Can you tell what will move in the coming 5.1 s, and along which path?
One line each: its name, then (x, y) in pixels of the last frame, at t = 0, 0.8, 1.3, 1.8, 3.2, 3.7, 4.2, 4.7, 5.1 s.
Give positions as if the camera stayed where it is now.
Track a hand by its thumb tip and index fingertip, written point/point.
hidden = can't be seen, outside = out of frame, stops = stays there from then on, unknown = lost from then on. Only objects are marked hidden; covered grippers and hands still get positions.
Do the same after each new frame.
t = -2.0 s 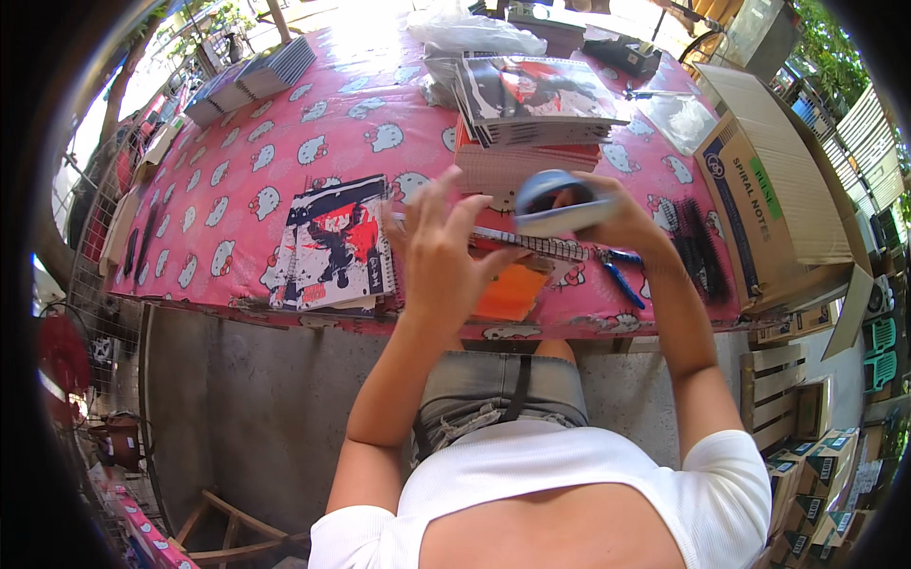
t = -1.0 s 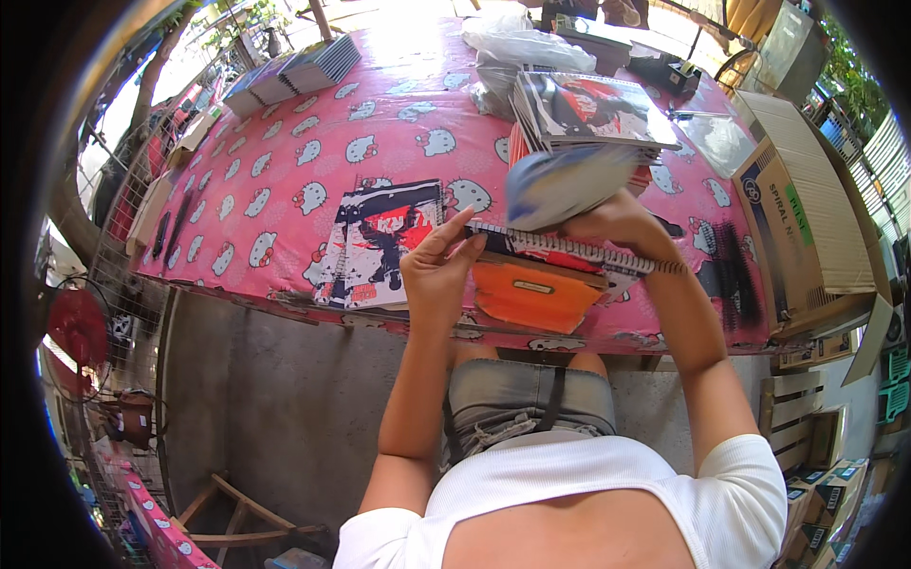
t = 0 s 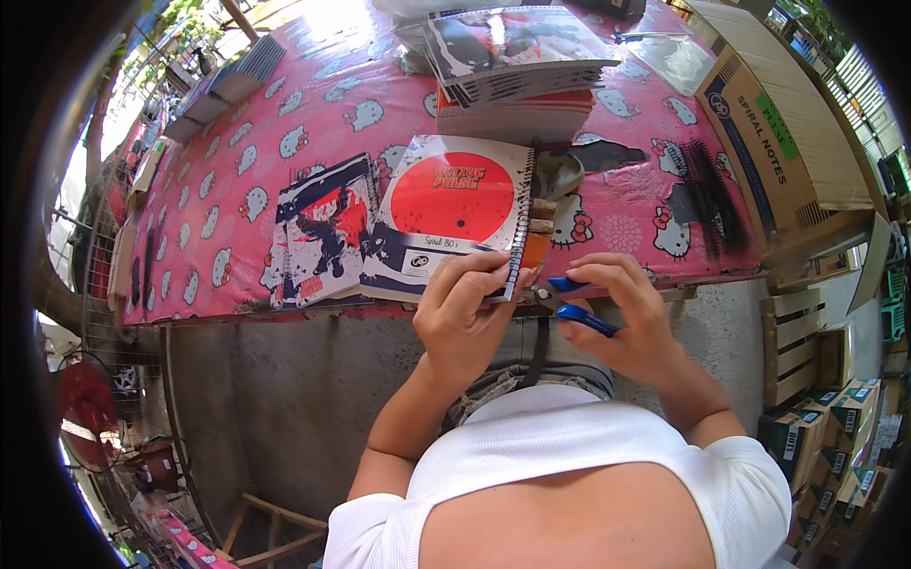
small blue shoe: (558, 174) (558, 174) (558, 174) (558, 174) (558, 174) (558, 174) (558, 174) (526, 176) (581, 172)
blue-handled pliers: (572, 302) (625, 223) stops
red, navy and white notebook: (453, 216) (321, 232) stops
red, navy and white notebook: (518, 40) (518, 40) (462, 161) (490, 203) (468, 210) (469, 210) (467, 212) (480, 214) (481, 214)
black spiral coil: (521, 220) (275, 244) hidden hidden hidden hidden hidden hidden hidden
left hand: (521, 278)/(498, 275) (277, 275)/(259, 296) (385, 165)/(401, 160) (437, 206)/(384, 154) (565, 215)/(564, 196) (550, 207)/(536, 184) (547, 216)/(535, 198) (551, 218)/(535, 181) (545, 220)/(528, 200)
right hand: (567, 320)/(576, 272) (596, 182)/(613, 149) (514, 217)/(492, 192) (559, 245)/(563, 212) (599, 203)/(592, 189) (590, 198)/(591, 187) (583, 209)/(589, 184) (556, 179)/(546, 147) (603, 198)/(592, 171)

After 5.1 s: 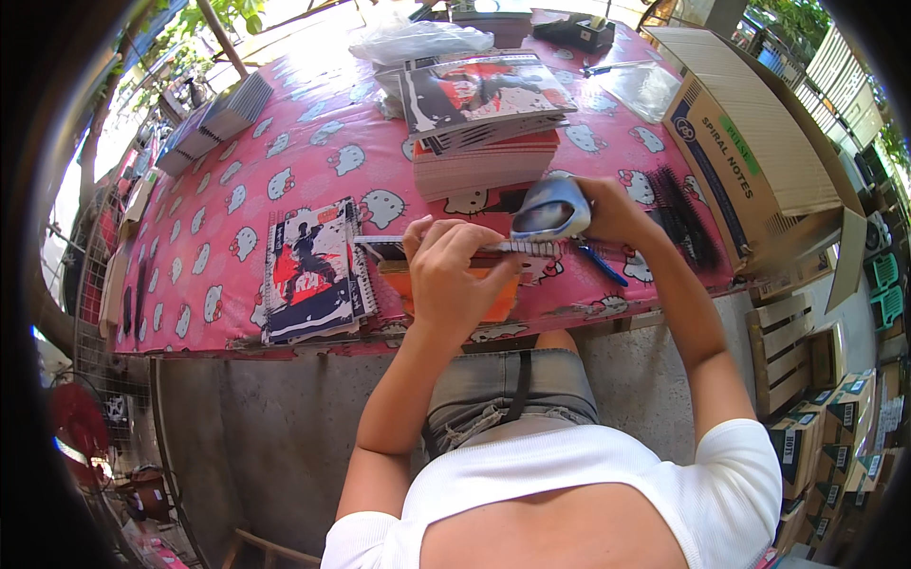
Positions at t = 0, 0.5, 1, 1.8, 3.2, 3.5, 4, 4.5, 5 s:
small blue shoe: (551, 209) (551, 167) (485, 191) (471, 189) hidden hidden hidden (505, 214) (505, 214)
red, navy and white notebook: (458, 253) (472, 253) (468, 247) (470, 243) (447, 245) (446, 248) (445, 241) (478, 246) (445, 246)
black spiral coil: (558, 249) (542, 241) (533, 235) (492, 228) (529, 231) (524, 230) (515, 230) (506, 230) hidden
left hand: (516, 257)/(499, 239) (454, 250)/(419, 230) (433, 246)/(382, 218) (400, 240)/(384, 220) (429, 245)/(415, 231) (429, 250)/(415, 230) (421, 246)/(406, 225) (424, 245)/(410, 225) (433, 249)/(416, 229)
right hand: (572, 232)/(561, 208) (525, 220)/(502, 183) (495, 211)/(470, 179) (499, 212)/(488, 175) (452, 240)/(458, 222) (470, 248)/(476, 218) (441, 276)/(437, 209) (459, 358)/(468, 254) (457, 294)/(471, 242)

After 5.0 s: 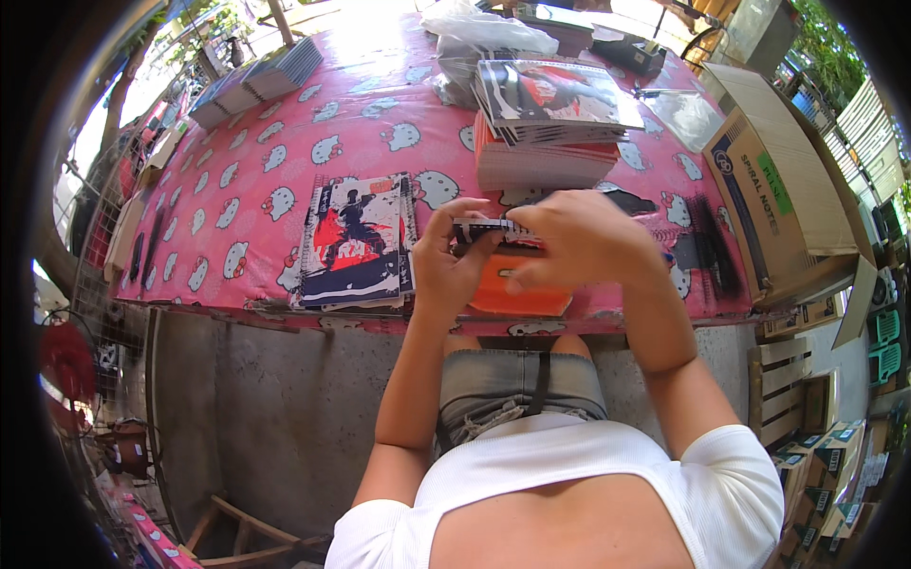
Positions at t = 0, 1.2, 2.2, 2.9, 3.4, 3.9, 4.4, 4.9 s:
blue-handled pliers: (637, 263) (637, 263) (597, 321) (627, 274) (650, 254) stops
red, navy and white notebook: (505, 233) (499, 199) (496, 242) (498, 223) (310, 250) (362, 227) stops
red, navy and white notebook: (557, 94) (557, 94) (557, 94) (557, 94) (557, 94) (554, 88) (547, 210) (535, 238)
black spiral coil: hidden (524, 178) (552, 252) (528, 224) (319, 232) hidden hidden hidden
left hand: (493, 235)/(481, 212) (417, 204)/(388, 185) (541, 304)/(536, 292) (491, 250)/(477, 240) (261, 86)/(254, 84) (398, 218)/(381, 179) (460, 211)/(444, 187) (473, 233)/(425, 197)
right hand: (518, 280)/(533, 233) (661, 251)/(675, 235) (587, 354)/(594, 307) (622, 288)/(616, 269) (625, 228)/(649, 198) (567, 130)/(561, 105) (631, 233)/(646, 216) (580, 280)/(577, 256)

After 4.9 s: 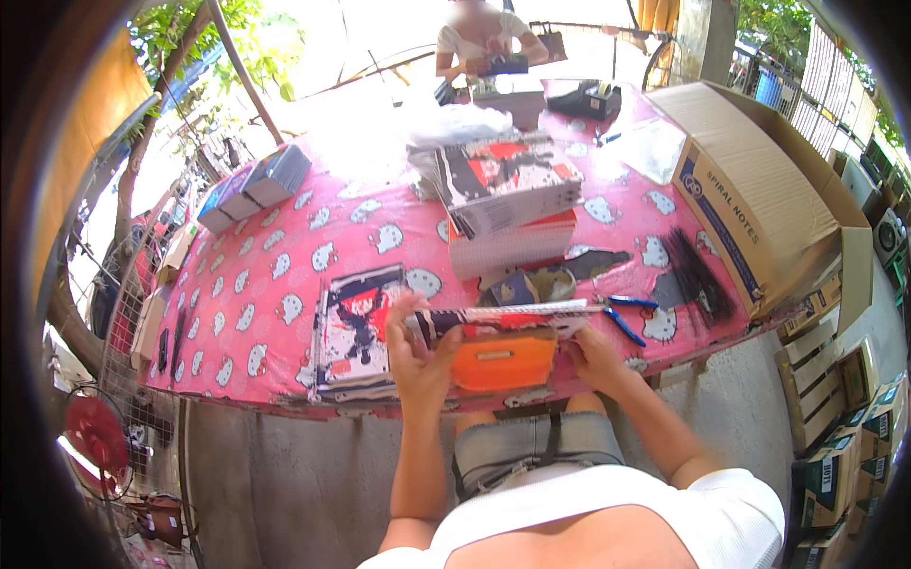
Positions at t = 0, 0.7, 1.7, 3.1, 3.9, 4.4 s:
small blue shoe: (527, 287) (527, 287) (527, 287) (558, 284) (619, 241) (548, 277)
red, navy and white notebook: (501, 321) (520, 315) (488, 322) (513, 328) (519, 320) (529, 318)
black spiral coil: hidden (686, 250) (611, 319) (613, 327) (602, 304) (587, 304)
left hand: (449, 326)/(405, 299) (529, 317)/(472, 272) (561, 319)/(553, 300) (558, 326)/(538, 302) (536, 326)/(509, 287) (498, 317)/(463, 305)
right hand: (566, 344)/(559, 324) (678, 249)/(687, 244) (596, 318)/(590, 297) (601, 283)/(591, 260) (575, 278)/(571, 256) (567, 278)/(545, 252)

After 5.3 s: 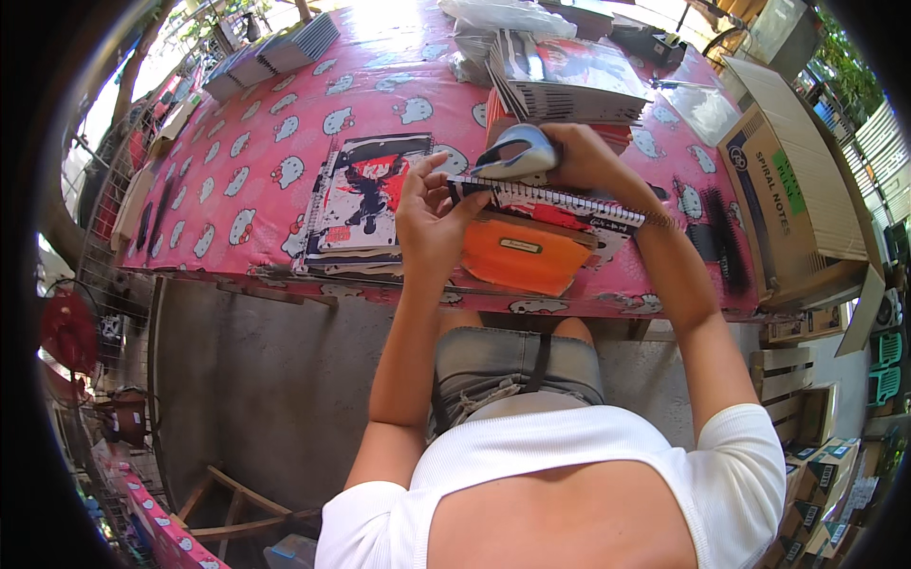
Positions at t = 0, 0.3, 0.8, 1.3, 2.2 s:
small blue shoe: (517, 155) (528, 160) (606, 197) stops
blue-handled pliers: hidden hidden (642, 249) (605, 302) (638, 260)
red, navy and white notebook: (547, 212) (545, 212) (481, 180) (486, 209) (357, 202)
black spiral coil: (567, 201) (558, 200) (571, 162) (553, 217) (311, 201)
left hand: (480, 194)/(446, 157) (462, 196)/(445, 168) (512, 276)/(513, 266) (541, 278)/(545, 261) (289, 232)/(266, 245)
right hand: (538, 172)/(523, 139) (556, 188)/(558, 158) (632, 264)/(646, 239) (604, 321)/(611, 277) (598, 154)/(612, 118)

